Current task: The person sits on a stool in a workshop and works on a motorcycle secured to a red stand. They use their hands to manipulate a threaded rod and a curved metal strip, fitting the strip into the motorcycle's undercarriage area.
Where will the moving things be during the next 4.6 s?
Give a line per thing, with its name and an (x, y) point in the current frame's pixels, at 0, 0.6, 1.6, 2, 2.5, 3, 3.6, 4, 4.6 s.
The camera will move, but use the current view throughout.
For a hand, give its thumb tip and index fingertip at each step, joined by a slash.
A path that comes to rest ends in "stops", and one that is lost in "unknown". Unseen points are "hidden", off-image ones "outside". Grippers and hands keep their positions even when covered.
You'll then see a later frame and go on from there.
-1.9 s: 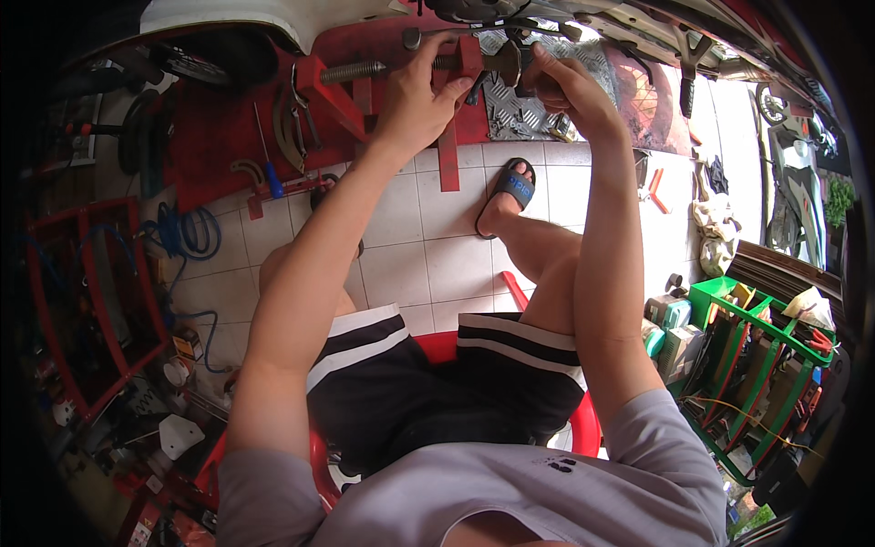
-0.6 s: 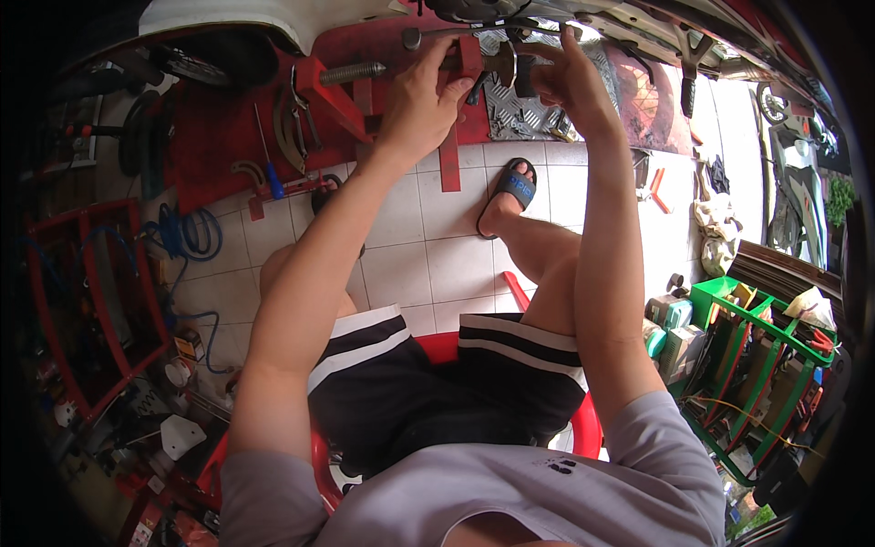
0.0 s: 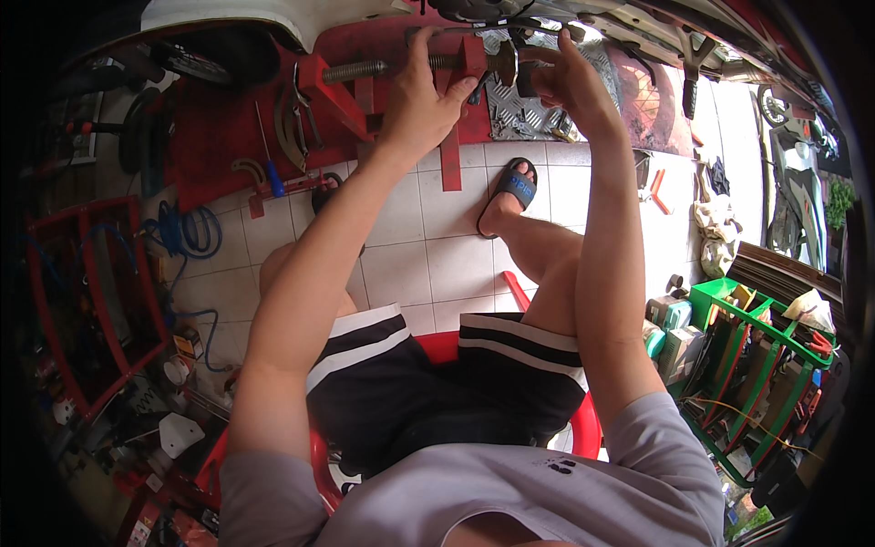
threaded rod with metal cradle end: (468, 63) (464, 62) (457, 63) (456, 63) (452, 63) (436, 64) (432, 64) (428, 63) (456, 56)
left hand: (472, 77)/(443, 30) (472, 79)/(462, 34) (473, 81)/(459, 37) (471, 82)/(459, 38) (473, 84)/(460, 38) (472, 82)/(460, 37) (471, 86)/(458, 39) (471, 87)/(456, 40) (477, 86)/(452, 50)
right hand: (557, 34)/(516, 76) (555, 33)/(512, 72) (550, 31)/(502, 69) (539, 37)/(498, 78) (549, 33)/(500, 67) (539, 37)/(494, 73) (542, 35)/(497, 65) (538, 34)/(493, 67) (480, 73)/(486, 40)

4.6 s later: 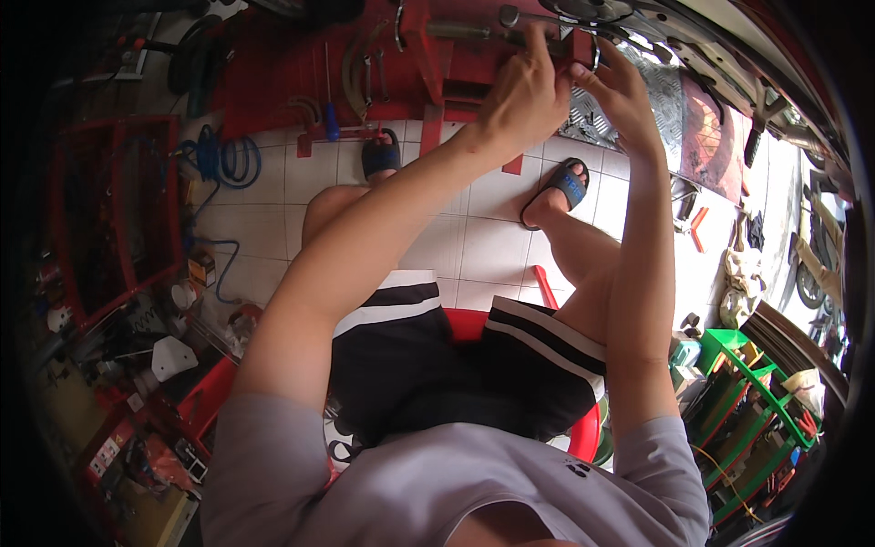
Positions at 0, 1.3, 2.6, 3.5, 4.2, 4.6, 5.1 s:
curved slotted metal strip: (306, 105) (306, 105) (306, 105) hidden (515, 167) (565, 168) (575, 165)
left hand: (562, 77)/(546, 37) (473, 150)/(469, 146) (299, 130)/(305, 132) (281, 105)/(272, 113) (480, 133)/(492, 121) (509, 112)/(521, 108) (505, 127)/(490, 121)
right hand: (568, 66)/(576, 37) (568, 103)/(593, 116) (569, 107)/(575, 118) (571, 108)/(572, 116) (480, 160)/(486, 169) (494, 166)/(505, 180) (509, 146)/(520, 153)

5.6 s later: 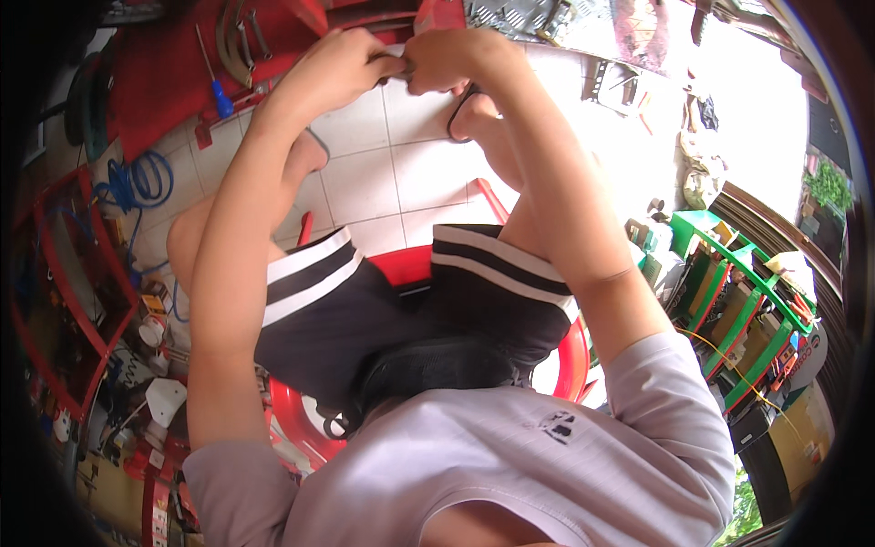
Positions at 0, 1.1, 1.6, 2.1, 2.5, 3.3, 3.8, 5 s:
curved slotted metal strip: (399, 66) (294, 45) (280, 39) outside outside (401, 1) (393, 24) (345, 38)
small metal bolt: hidden hidden (458, 14) (426, 42) outside outside hidden hidden
left hand: (400, 68)/(382, 66) (447, 19)/(457, 7) (457, 15)/(465, 8) (419, 53)/(425, 43) (356, 5)/outside outside (252, 49)/(244, 45) (331, 36)/(322, 32)
right hand: (417, 87)/(430, 82) (405, 30)/(410, 26) (403, 16)/(405, 4) outside outside outside outside/(357, 5) (333, 5)/(326, 12)

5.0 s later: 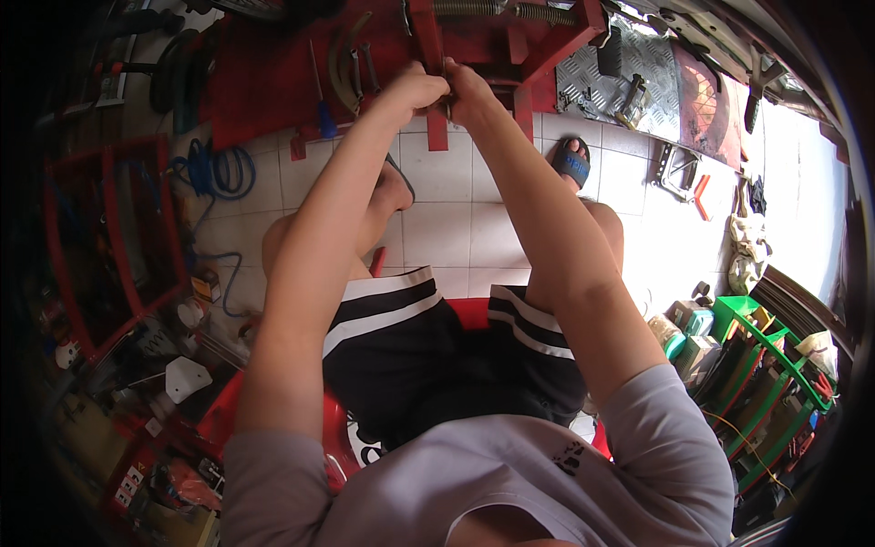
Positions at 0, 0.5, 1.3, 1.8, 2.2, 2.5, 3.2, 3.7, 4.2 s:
left hand: (446, 91)/(435, 83) (432, 105)/(421, 77) (419, 66)/(420, 57) (404, 66)/(411, 60) (416, 112)/(411, 112) (507, 214)/(501, 203) (485, 231)/(493, 220) (489, 234)/(497, 221) (496, 207)/(502, 200)
right hand: (444, 60)/(437, 64) (436, 80)/(447, 67) (437, 107)/(449, 62) (502, 112)/(497, 115) (594, 101)/(590, 102) (590, 105)/(585, 102) (570, 108)/(571, 104) (555, 109)/(558, 104) (558, 110)/(567, 109)

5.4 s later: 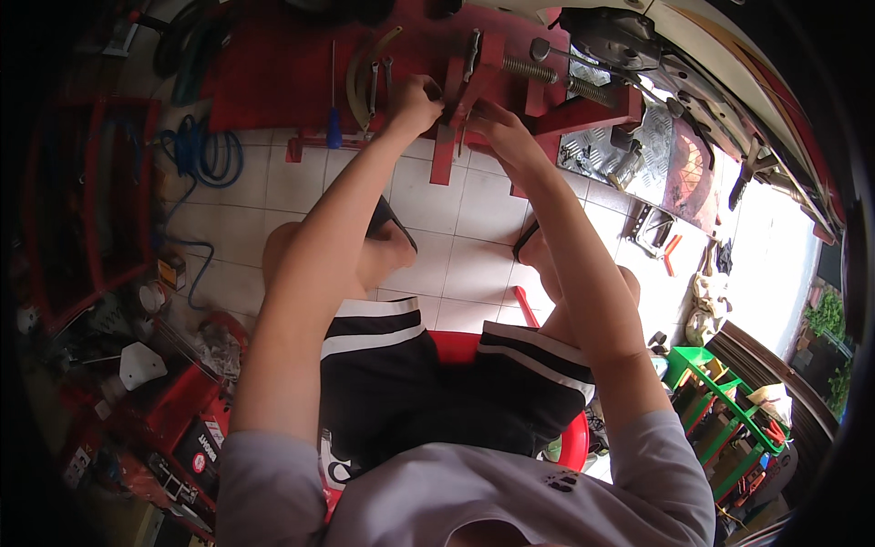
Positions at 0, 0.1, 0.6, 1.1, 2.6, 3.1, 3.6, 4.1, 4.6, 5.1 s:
curved slotted metal strip: (463, 130) (466, 132) (467, 131) (465, 133) (471, 133) (461, 132) (462, 132) (463, 134) (470, 118) (472, 114)
left hand: (442, 101)/(440, 98) (448, 102)/(448, 97) (444, 99)/(450, 91) (448, 95)/(449, 97) (450, 54)/(441, 71) (452, 57)/(442, 70) (450, 99)/(450, 97) (446, 99)/(451, 96) (444, 98)/(452, 86) (450, 94)/(449, 82)
right hand: (469, 120)/(464, 104) (466, 120)/(465, 102) (469, 117)/(475, 92) (464, 121)/(475, 90) (470, 124)/(479, 92) (470, 121)/(483, 90) (469, 120)/(477, 91) (468, 122)/(475, 92) (456, 125)/(471, 90) (455, 132)/(471, 92)

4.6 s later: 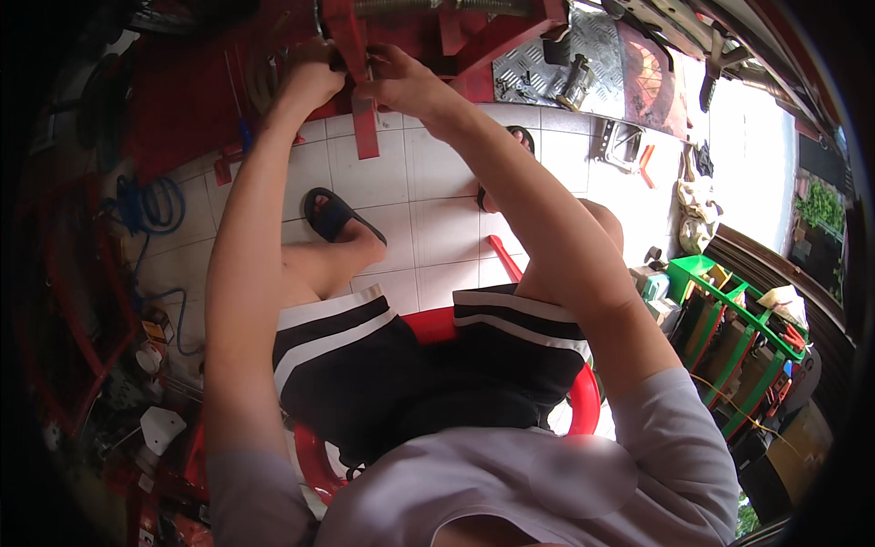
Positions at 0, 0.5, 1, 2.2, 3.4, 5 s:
curved slotted metal strip: (372, 82) (374, 77) (375, 95) (378, 100) (377, 90) (372, 90)
right hand: (357, 95)/(370, 51) (359, 102)/(371, 53) (372, 94)/(376, 47) (366, 113)/(376, 68) (353, 104)/(361, 83) (361, 86)/(357, 80)

